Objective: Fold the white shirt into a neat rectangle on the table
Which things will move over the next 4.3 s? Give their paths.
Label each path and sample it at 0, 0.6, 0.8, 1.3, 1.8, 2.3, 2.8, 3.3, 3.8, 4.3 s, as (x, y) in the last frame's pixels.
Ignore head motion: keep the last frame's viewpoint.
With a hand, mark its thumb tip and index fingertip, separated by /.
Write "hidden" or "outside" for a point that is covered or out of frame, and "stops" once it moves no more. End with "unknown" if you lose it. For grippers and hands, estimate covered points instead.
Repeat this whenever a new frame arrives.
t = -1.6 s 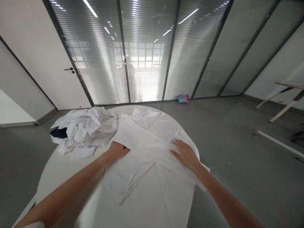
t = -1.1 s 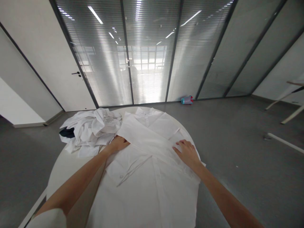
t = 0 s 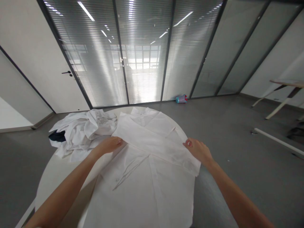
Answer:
left hand: (122, 142)/(120, 144) (131, 137)/(130, 130) (131, 137)/(130, 130) (127, 121)/(127, 117) (126, 114)/(124, 113) (126, 116)/(126, 115) (129, 116)/(129, 113) (138, 129)/(139, 125) (134, 134)/(134, 127) (135, 136)/(134, 132)
right hand: (184, 143)/(186, 145) (175, 124)/(175, 126) (172, 125)/(174, 127) (159, 139)/(158, 135) (180, 150)/(181, 148) (197, 160)/(200, 163) (192, 160)/(200, 153) (195, 164)/(198, 155) (167, 156)/(167, 146) (173, 167)/(173, 155)

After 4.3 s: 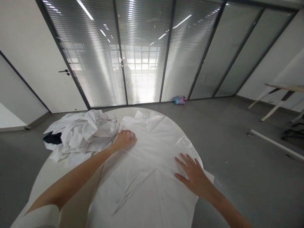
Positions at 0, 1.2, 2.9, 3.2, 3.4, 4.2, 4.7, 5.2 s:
white button-up shirt: (150, 168) (149, 168) (150, 156) (149, 163) (155, 170) (150, 177) (147, 176) (143, 182)
left hand: (136, 137)/(135, 133) (136, 124)/(142, 123) (202, 180)/(205, 179) (218, 215)/(219, 211) (234, 227)/(237, 227) outside unknown

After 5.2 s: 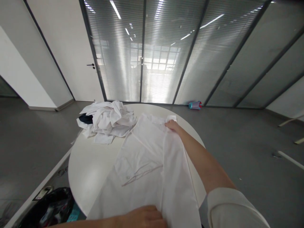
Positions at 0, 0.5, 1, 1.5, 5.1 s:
white button-up shirt: (154, 171) (158, 160) (157, 158) (155, 156) (164, 162)
left hand: outside (159, 191)/(161, 190) (161, 200)/(157, 197) (161, 205)/(156, 201) (169, 199)/(168, 195)
right hand: (165, 125)/(167, 126) (171, 121)/(173, 122) (171, 117)/(175, 117) (171, 116)/(172, 115) (159, 119)/(163, 120)

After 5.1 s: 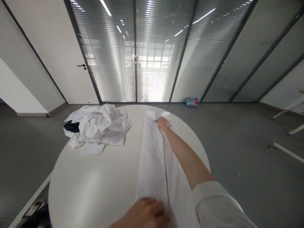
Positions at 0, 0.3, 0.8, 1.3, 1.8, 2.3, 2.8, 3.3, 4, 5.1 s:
white button-up shirt: (161, 170) (160, 166) (156, 158) (162, 162) (161, 161) (164, 170) (154, 155) (154, 158) (154, 160) (150, 146)
left hand: (168, 219)/(166, 212) (166, 173)/(165, 154) (166, 175)/(166, 155) (165, 174)/(166, 155) (165, 175)/(166, 156) (148, 172)/(151, 155) (154, 201)/(162, 172) outside/(173, 212) (126, 214)/(141, 205) (132, 165)/(136, 169)
right hand: (155, 121)/(159, 121) (150, 118)/(151, 117) (137, 117)/(142, 113) (151, 112)/(154, 109) (150, 116)/(153, 113) (152, 140)/(150, 133) (145, 132)/(144, 126) (150, 129)/(148, 126) (192, 196)/(177, 183) (176, 157)/(173, 163)

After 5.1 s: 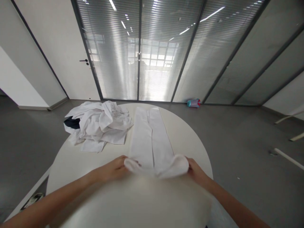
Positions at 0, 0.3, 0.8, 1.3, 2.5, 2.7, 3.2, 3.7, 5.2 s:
white button-up shirt: (152, 147) (152, 138) (151, 138) (150, 138) (149, 143) (148, 152) (150, 154) (150, 154) (150, 158)
left hand: (132, 166)/(136, 169) (138, 144)/(133, 152) (135, 153)/(129, 155) (154, 160)/(155, 145) (145, 156)/(148, 145) (144, 167)/(148, 155) unknown
right hand: (178, 159)/(174, 165) (172, 147)/(172, 155) (173, 152)/(173, 147) (154, 147)/(155, 138) (153, 160)/(151, 147) (152, 173)/(149, 157) (158, 121)/(159, 117) (157, 113)/(158, 113) (163, 139)/(161, 136)

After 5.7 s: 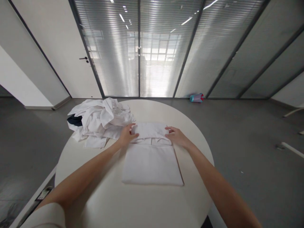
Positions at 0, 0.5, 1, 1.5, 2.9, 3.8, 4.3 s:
white button-up shirt: (152, 152) (151, 153) (151, 154) (151, 156) (152, 155) (152, 158) (152, 159)
left hand: (138, 134)/(135, 125) (126, 169)/(125, 158) (126, 172)/(123, 177) (122, 159)/(121, 156) (143, 141)/(147, 139) (147, 130)/(148, 125) (143, 129)/(142, 124)
right hand: (166, 135)/(165, 130) (178, 171)/(180, 155) (178, 174)/(179, 174) (177, 168)/(175, 163) (159, 141)/(156, 139) (147, 129)/(150, 124) (161, 128)/(162, 126)

